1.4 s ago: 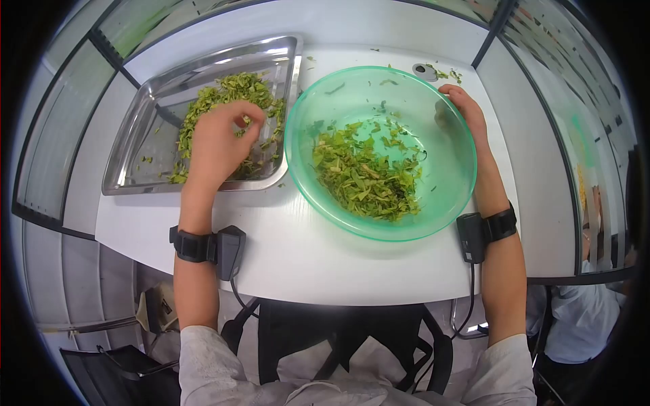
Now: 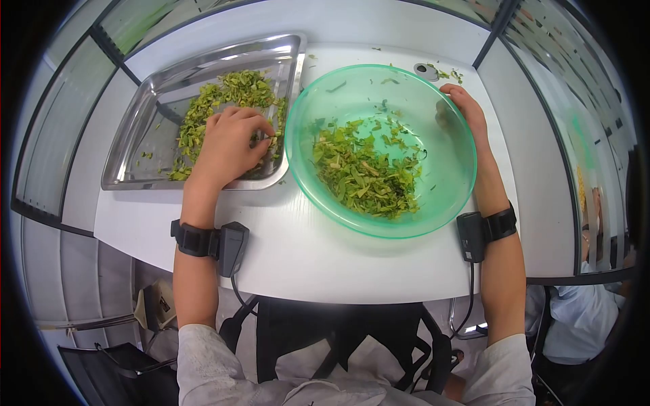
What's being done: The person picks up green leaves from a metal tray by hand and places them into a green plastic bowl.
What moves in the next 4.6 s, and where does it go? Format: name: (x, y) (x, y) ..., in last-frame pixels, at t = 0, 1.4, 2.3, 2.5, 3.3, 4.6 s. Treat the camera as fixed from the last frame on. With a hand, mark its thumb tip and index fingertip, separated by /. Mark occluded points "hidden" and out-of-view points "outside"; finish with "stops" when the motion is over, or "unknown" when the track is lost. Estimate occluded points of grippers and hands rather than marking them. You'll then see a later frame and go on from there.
pinch of green leaves: hidden hidden (267, 97) (299, 136) hidden hidden
left hand: (263, 143)/(265, 133) (252, 140)/(256, 124) (255, 103)/(256, 97) (288, 146)/(297, 138) (260, 145)/(262, 135) (266, 148)/(269, 140)

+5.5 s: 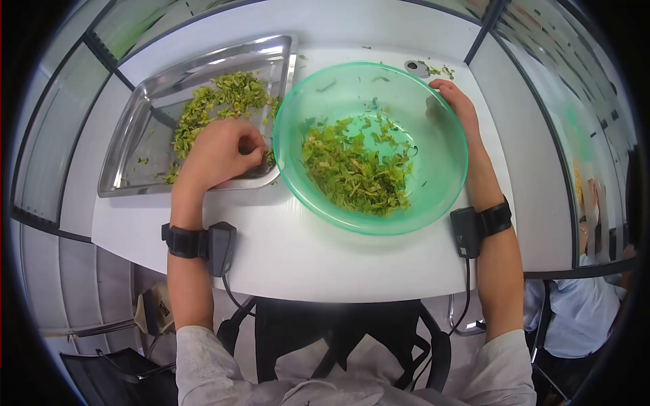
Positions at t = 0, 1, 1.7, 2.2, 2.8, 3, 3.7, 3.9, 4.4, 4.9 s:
pinch of green leaves: hidden hidden hidden hidden hidden (267, 155) (374, 148) hidden hidden hidden
left hand: (256, 153)/(256, 148) (241, 116)/(238, 101) (265, 164)/(266, 155) (248, 113)/(248, 98) (261, 134)/(259, 128) (255, 160)/(256, 144) (337, 140)/(343, 132) (327, 132)/(315, 126) (229, 94)/(234, 82) (238, 145)/(242, 133)
right hand: (442, 86)/(428, 85) (442, 87)/(426, 86) (442, 86)/(427, 84) (442, 88)/(426, 85) (447, 84)/(426, 88) (445, 85)/(427, 90) (446, 93)/(430, 94) (450, 95)/(434, 93) (460, 111)/(447, 124) (451, 114)/(442, 125)

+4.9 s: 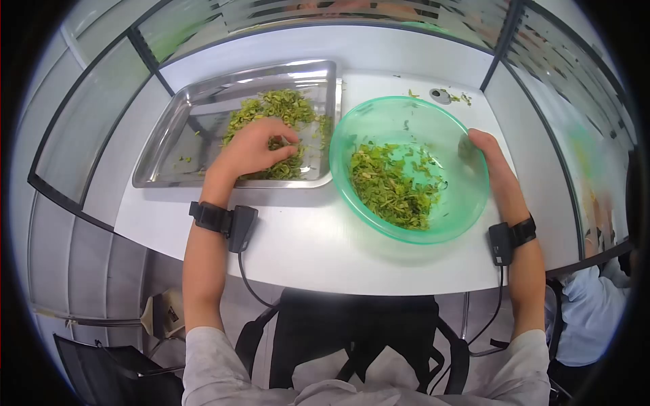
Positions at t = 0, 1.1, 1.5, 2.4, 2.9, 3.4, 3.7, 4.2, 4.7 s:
pinch of green leaves: hidden hidden hidden hidden hidden hidden (318, 150) (357, 114) hidden
left hand: (292, 150)/(294, 141) (299, 152)/(302, 149) (363, 131)/(375, 117) (313, 149)/(312, 136) (301, 143)/(302, 135) (323, 116)/(325, 106) (308, 150)/(311, 144) (339, 115)/(341, 110) (315, 116)/(313, 108)

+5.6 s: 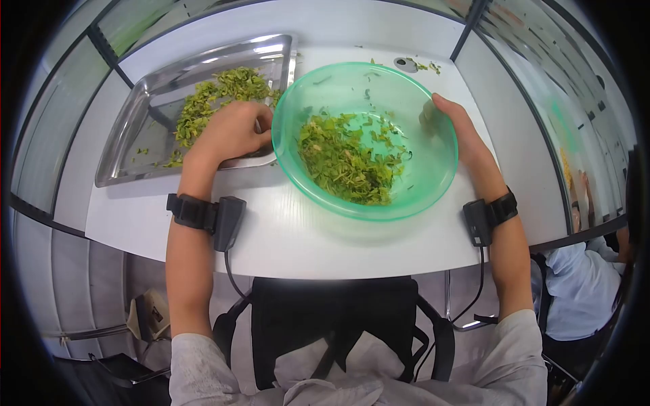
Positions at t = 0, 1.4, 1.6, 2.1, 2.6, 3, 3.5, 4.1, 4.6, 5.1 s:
left hand: (272, 138)/(273, 119) (298, 113)/(299, 104) (275, 92)/(280, 84) (256, 128)/(258, 118) (239, 118)/(240, 110) (242, 99)/(239, 94) (242, 88)/(242, 78) (252, 111)/(251, 100) (248, 82)/(248, 73) (245, 103)/(243, 95)

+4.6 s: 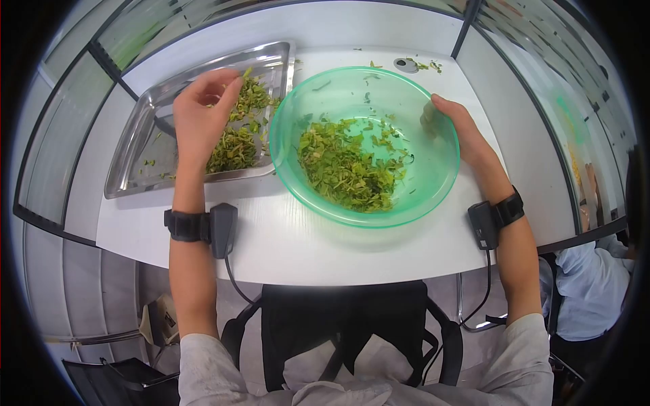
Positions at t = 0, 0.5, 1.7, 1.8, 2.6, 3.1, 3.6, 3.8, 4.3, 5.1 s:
left hand: (245, 94)/(244, 85) (245, 114)/(243, 105) (245, 134)/(249, 123) (247, 117)/(249, 109) (289, 121)/(297, 113) (260, 113)/(264, 103) (257, 133)/(264, 122) (255, 128)/(260, 117) (251, 119)/(255, 109) (296, 123)/(302, 109)

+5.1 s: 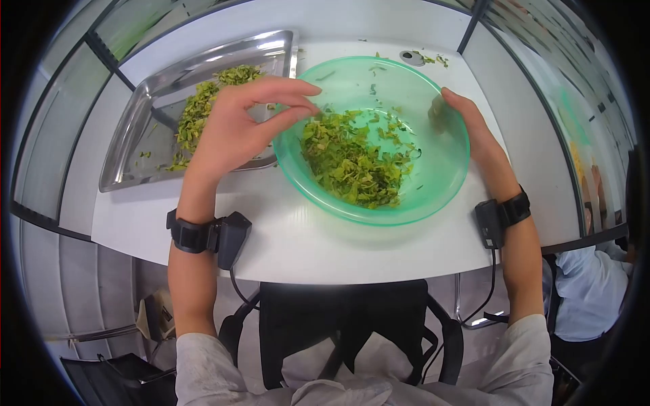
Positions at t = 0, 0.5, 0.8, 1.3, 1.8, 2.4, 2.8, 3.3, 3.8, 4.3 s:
left hand: (302, 112)/(309, 97) (301, 109)/(309, 99) (294, 119)/(291, 108) (248, 106)/(253, 93) (256, 106)/(262, 90) (251, 125)/(255, 116) (252, 111)/(259, 100) (252, 123)/(256, 112) (251, 124)/(254, 112) (248, 101)/(253, 92)

